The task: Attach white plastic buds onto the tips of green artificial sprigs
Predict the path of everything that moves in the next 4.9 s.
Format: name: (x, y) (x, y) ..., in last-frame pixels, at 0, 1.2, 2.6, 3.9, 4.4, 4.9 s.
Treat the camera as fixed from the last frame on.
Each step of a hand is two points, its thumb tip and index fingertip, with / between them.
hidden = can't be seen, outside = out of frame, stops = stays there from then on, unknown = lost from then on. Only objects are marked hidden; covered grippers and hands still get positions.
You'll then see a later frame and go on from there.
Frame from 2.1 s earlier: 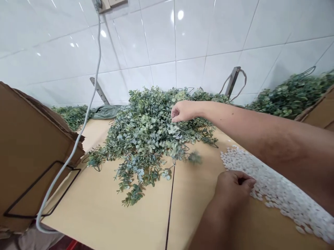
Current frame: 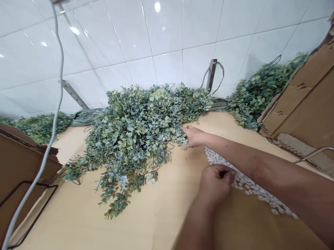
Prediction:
green artificial sprig: hidden (191, 135) outside hidden hidden hidden
right hand: (184, 150)/(181, 131) (166, 100)/(167, 103) (146, 249)/outside (151, 121)/(153, 123) (146, 128)/(142, 124) (154, 91)/(149, 93)

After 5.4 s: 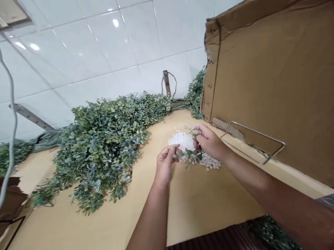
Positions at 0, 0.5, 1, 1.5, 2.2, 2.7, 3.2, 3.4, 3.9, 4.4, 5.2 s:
green artificial sprig: (192, 151) (193, 170) (194, 178) (196, 166) (193, 171) (192, 171) (192, 170) (192, 170) (192, 171) (192, 168) (189, 180)
white plastic bud: hidden hidden hidden hidden (181, 152) (183, 153) (183, 153) (183, 153) (183, 154) (183, 167) (183, 197)
left hand: (177, 146)/(179, 147) (188, 150)/(182, 149) (188, 154)/(181, 154) (174, 157)/(174, 154) (184, 154)/(181, 152) (189, 155)/(186, 152) (187, 154)/(184, 152) (187, 153)/(185, 152) (189, 155)/(185, 154) (185, 157)/(181, 153) (184, 158)/(183, 160)
right hand: (193, 137)/(189, 131) (191, 155)/(184, 152) (185, 157)/(181, 155) (188, 150)/(190, 152) (186, 156)/(187, 158) (187, 155)/(189, 158) (187, 156)/(190, 157) (187, 155)/(190, 157) (188, 157)/(189, 158) (188, 150)/(190, 152) (193, 147)/(192, 154)

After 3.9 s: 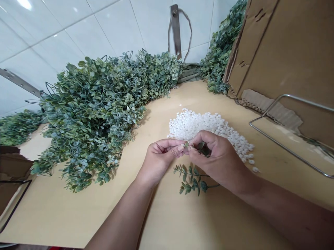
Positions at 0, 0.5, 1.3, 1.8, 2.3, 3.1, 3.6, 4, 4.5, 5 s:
green artificial sprig: (193, 174) (194, 168) (185, 187) (188, 182) (196, 176) (190, 177) (199, 183) (203, 185) (202, 190) (209, 177)
white plastic bud: (183, 144) (179, 166) (171, 214) (174, 214) (182, 168) (181, 199) (196, 208) (204, 216) (203, 219) (230, 221)
white plastic bud: hidden hidden hidden hidden hidden (178, 145) (178, 148) (179, 149) (181, 157) hidden
left hand: (191, 148)/(186, 145) (185, 149)/(181, 142) (184, 152)/(182, 154) (179, 144)/(176, 137) (173, 146)/(178, 146) (183, 147)/(180, 143) (185, 152)/(179, 148) (185, 153)/(179, 150) (187, 161)/(181, 157) (181, 154)/(180, 148)
right hand: (191, 150)/(193, 152) (192, 139)/(196, 142) (200, 138)/(198, 150) (184, 155)/(186, 158) (181, 159)/(189, 164) (180, 154)/(182, 161) (182, 154)/(187, 160) (183, 156)/(191, 161) (182, 160)/(191, 168) (188, 145)/(189, 151)

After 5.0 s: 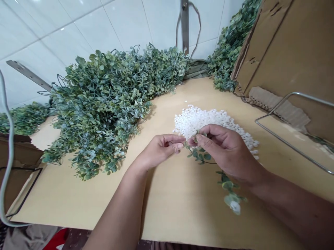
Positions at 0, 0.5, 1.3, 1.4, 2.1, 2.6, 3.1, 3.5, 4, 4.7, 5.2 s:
green artificial sprig: (215, 168) (201, 176) (190, 170) (190, 170) (190, 168) (189, 168) (190, 168) (191, 169) stops
white plastic bud: (235, 206) (194, 209) (176, 183) (174, 183) (172, 183) (171, 189) (173, 189) (174, 189) (174, 189) (171, 189) (171, 191)
white plastic bud: hidden hidden (174, 169) (173, 169) (175, 158) (173, 162) (175, 165) (176, 166) (178, 169) (174, 166) (175, 168)
white plastic bud: hidden hidden hidden (174, 130) (181, 133) (183, 138) (184, 138) stops
left hand: (188, 146)/(186, 142) (190, 147)/(186, 147) (179, 135)/(179, 135) (173, 133)/(175, 132) (186, 137)/(181, 134) (187, 139)/(184, 137) (188, 140)/(185, 138) (189, 142)/(187, 140) (192, 145)/(188, 144) (188, 142)/(186, 140) (188, 141)/(186, 141)
right hand: (196, 138)/(196, 144) (208, 148)/(202, 167) (186, 148)/(196, 159) (186, 149)/(198, 160) (184, 144)/(190, 155) (186, 142)/(187, 153) (187, 143)/(188, 153) (187, 143)/(187, 153) (186, 145)/(188, 156) (185, 144)/(188, 154) (183, 145)/(189, 155)

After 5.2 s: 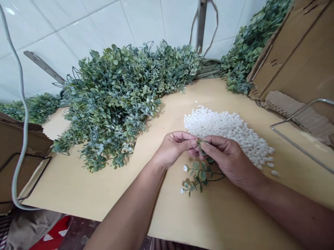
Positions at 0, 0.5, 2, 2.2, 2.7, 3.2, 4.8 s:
white plastic bud: (182, 191) (182, 189) (185, 189) (185, 189) (186, 189) (188, 187) hidden
left hand: (202, 142)/(198, 142) (205, 144)/(198, 144) (203, 142)/(199, 141) (204, 142)/(198, 142) (202, 142)/(200, 140) (204, 142)/(201, 137) (200, 136)/(203, 141)
right hand: (196, 146)/(201, 157) (198, 144)/(201, 156) (198, 144)/(200, 155) (198, 145)/(201, 157) (200, 144)/(200, 155) (200, 142)/(202, 155) (193, 151)/(185, 146)

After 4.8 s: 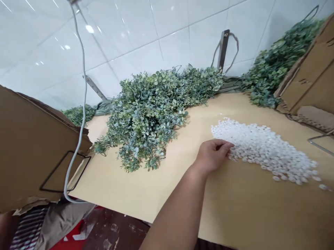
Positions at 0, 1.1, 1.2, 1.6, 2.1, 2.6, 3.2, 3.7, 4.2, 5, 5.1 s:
green artificial sprig: hidden hidden hidden (222, 125) (238, 144) (256, 151) (275, 180) (253, 184) (252, 174) (258, 177) (257, 176)
left hand: (233, 145)/(236, 151) (231, 145)/(235, 146) (233, 152)/(237, 152) (240, 146)/(233, 141) (237, 140)/(233, 143) (262, 151)/(251, 153) (212, 139)/(210, 137) (211, 141)/(214, 141) (242, 147)/(237, 142) (244, 150)/(237, 148) (245, 151)/(238, 148)
right hand: (235, 157)/(224, 152) (160, 108)/(158, 115) (161, 99)/(160, 102) (235, 120)/(234, 114) (241, 148)/(238, 144) (255, 145)/(255, 152) (253, 146)/(246, 161) (232, 160)/(239, 171) (236, 153)/(241, 164) (238, 155)/(252, 167) (238, 155)/(252, 167)

